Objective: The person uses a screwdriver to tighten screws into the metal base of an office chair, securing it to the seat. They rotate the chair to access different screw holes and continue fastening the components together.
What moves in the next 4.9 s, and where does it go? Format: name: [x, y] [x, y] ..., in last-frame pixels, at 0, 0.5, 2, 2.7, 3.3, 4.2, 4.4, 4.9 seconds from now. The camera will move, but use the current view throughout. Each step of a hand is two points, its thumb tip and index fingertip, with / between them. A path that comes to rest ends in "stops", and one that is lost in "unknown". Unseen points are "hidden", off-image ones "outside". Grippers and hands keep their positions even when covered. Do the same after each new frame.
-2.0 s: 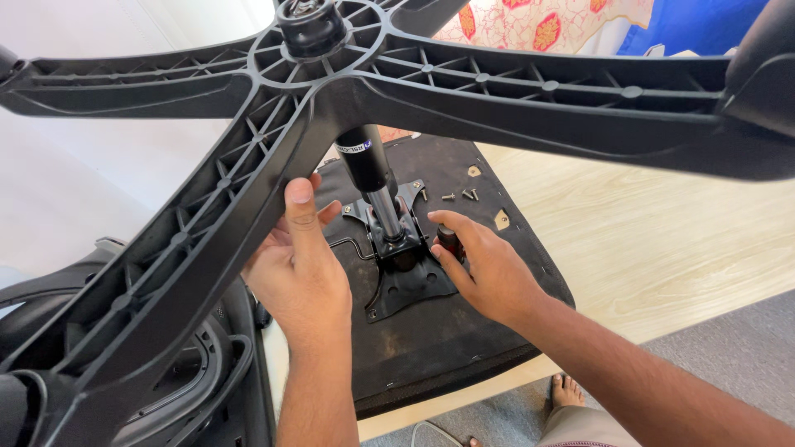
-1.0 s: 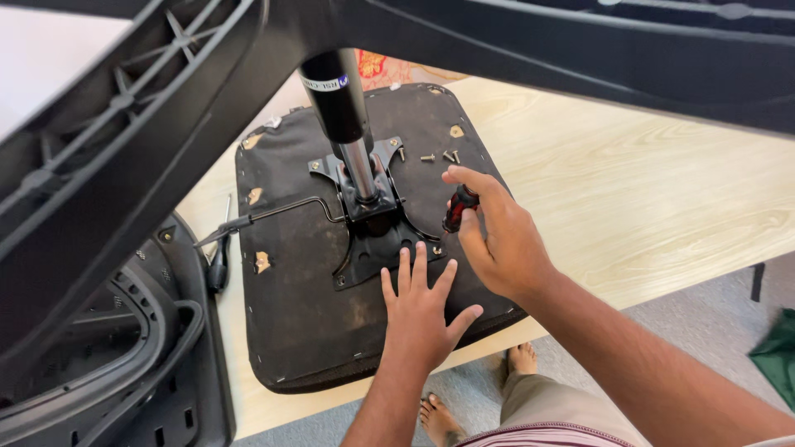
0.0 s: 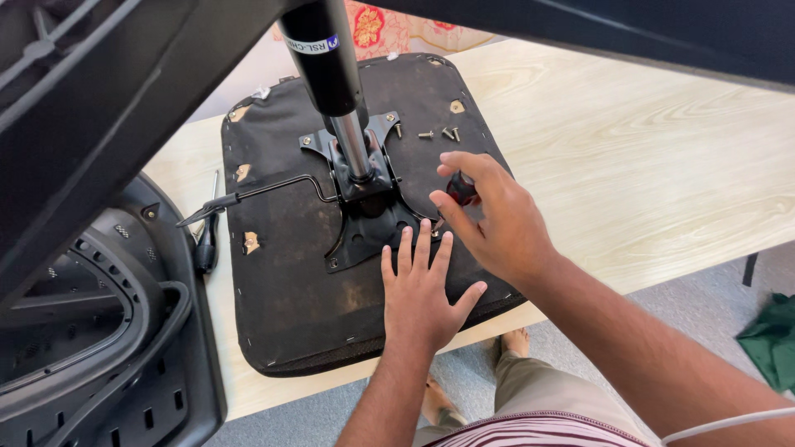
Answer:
red and black screwdriver: [457, 194] [459, 189] [445, 187] [445, 183] [448, 189] [446, 191] [453, 183] [458, 185]
right hand: [442, 196]/[449, 153] [462, 187]/[459, 134] [437, 194]/[437, 137] [443, 186]/[442, 130] [449, 191]/[436, 142] [430, 196]/[434, 150] [447, 186]/[446, 140] [444, 189]/[447, 141]

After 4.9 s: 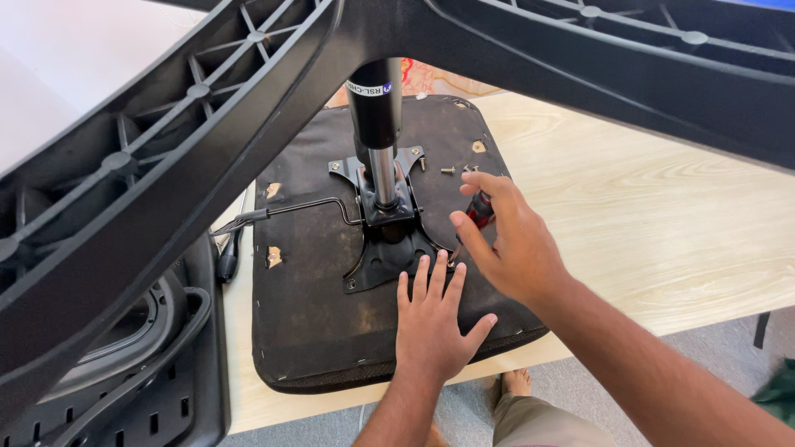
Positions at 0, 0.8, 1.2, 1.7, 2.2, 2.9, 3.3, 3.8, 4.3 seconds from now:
red and black screwdriver: [476, 216] [474, 214] [470, 220] [458, 213] [457, 206] [460, 210] [455, 209] [462, 219] [466, 210]
right hand: [462, 219]/[468, 175] [460, 220]/[462, 168] [452, 222]/[459, 179] [448, 225]/[451, 176] [449, 217]/[456, 170] [441, 215]/[464, 175] [445, 220]/[465, 178] [456, 228]/[451, 182] [451, 221]/[463, 168]

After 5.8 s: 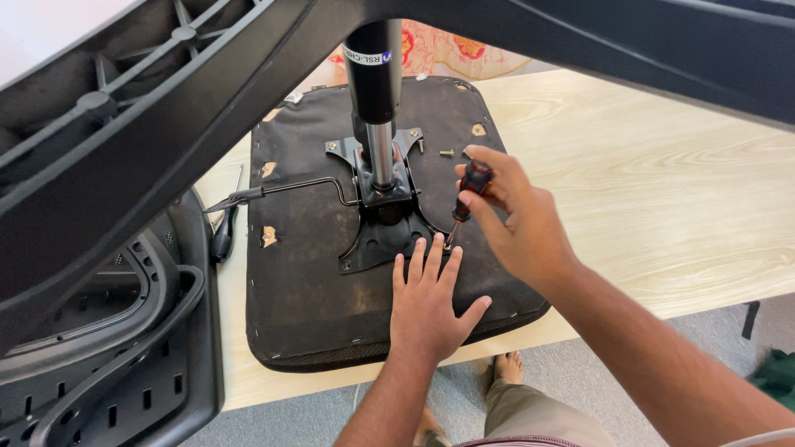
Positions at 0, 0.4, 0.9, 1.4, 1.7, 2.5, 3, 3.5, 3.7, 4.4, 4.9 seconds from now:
red and black screwdriver: [470, 192] [461, 198] [480, 202] [475, 197] [472, 192] [465, 197] [478, 208] [476, 194] [473, 195] stops
right hand: [465, 199]/[472, 151] [466, 210]/[459, 160] [474, 191]/[472, 162] [451, 201]/[469, 145] [466, 201]/[481, 140] [445, 209]/[466, 170] [452, 200]/[477, 187] [466, 199]/[464, 160] [466, 197]/[465, 165] [461, 203]/[460, 157] [461, 207]/[461, 152]

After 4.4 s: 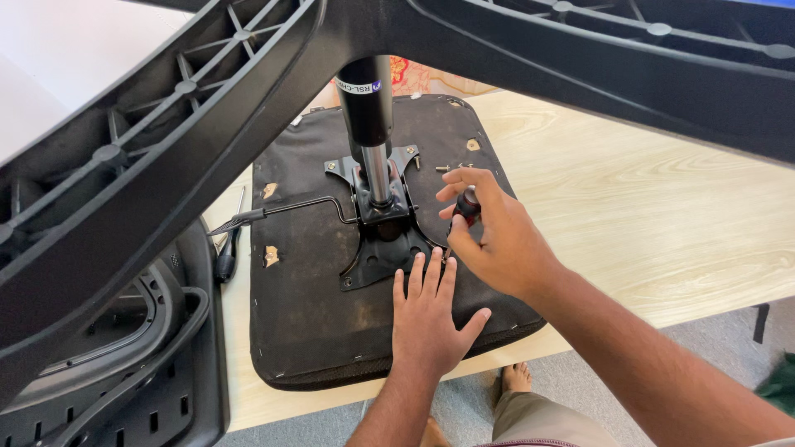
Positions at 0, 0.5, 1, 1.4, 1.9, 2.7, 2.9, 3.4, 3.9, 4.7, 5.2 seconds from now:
right hand: [452, 220]/[449, 175] [452, 223]/[449, 170] [448, 224]/[466, 178] [451, 221]/[477, 179] [452, 211]/[464, 164] [454, 217]/[471, 173] [457, 215]/[476, 171] [456, 217]/[475, 172] [453, 215]/[470, 172] [443, 219]/[452, 165] [449, 230]/[464, 177]

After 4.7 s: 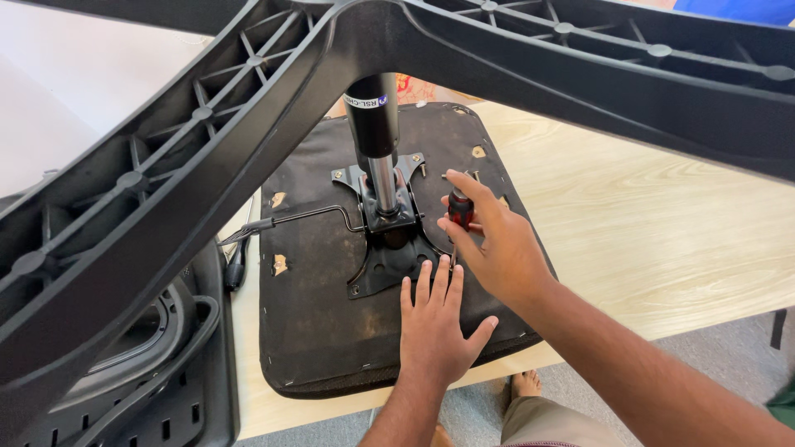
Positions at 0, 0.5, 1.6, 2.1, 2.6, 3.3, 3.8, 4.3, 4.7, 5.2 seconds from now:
red and black screwdriver: [460, 215] [466, 225] [459, 224] [454, 222] [457, 228] [452, 228] [462, 236] [474, 239] [482, 236] [538, 227]
left hand: [492, 321]/[454, 267] [491, 323]/[453, 268] [491, 322]/[452, 268] [492, 322]/[452, 268] [490, 322]/[450, 267] [488, 321]/[451, 272] [489, 319]/[450, 266] [493, 318]/[453, 264] [493, 319]/[455, 266] [506, 347]/[464, 278]
right hand: [444, 225]/[452, 172] [450, 236]/[464, 184] [448, 232]/[448, 183] [447, 239]/[452, 187] [438, 240]/[452, 196] [440, 244]/[452, 198] [455, 245]/[453, 196] [449, 243]/[469, 189] [456, 235]/[482, 180] [529, 209]/[551, 170]

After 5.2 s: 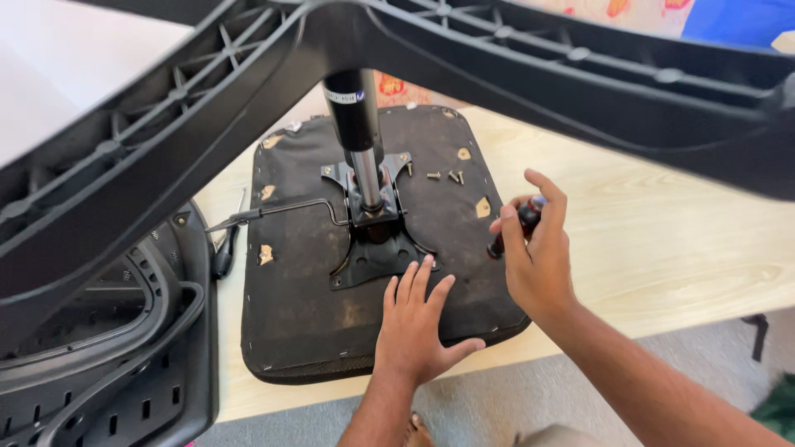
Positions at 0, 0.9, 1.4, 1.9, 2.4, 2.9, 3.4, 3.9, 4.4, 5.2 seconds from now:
red and black screwdriver: [514, 228] [549, 343] [511, 314] [507, 278] [490, 228] [475, 224] [480, 223] [477, 224] [466, 225] [462, 214]
black office chair seat with wheeled base: [373, 207] [388, 210] [395, 211] [392, 203] [380, 205] stops
left hand: [481, 346]/[445, 276] [508, 364]/[434, 309] [513, 349]/[443, 311] [465, 311]/[445, 306] [473, 308]/[449, 259] [471, 303]/[442, 260] stops
right hand: [507, 211]/[530, 175] [555, 361]/[513, 302] [511, 335]/[503, 303] [517, 218]/[508, 197] [495, 218]/[517, 191] [469, 224]/[484, 197] [475, 220]/[491, 192] [475, 223]/[490, 195] [455, 228]/[467, 189] [448, 221]/[456, 171]

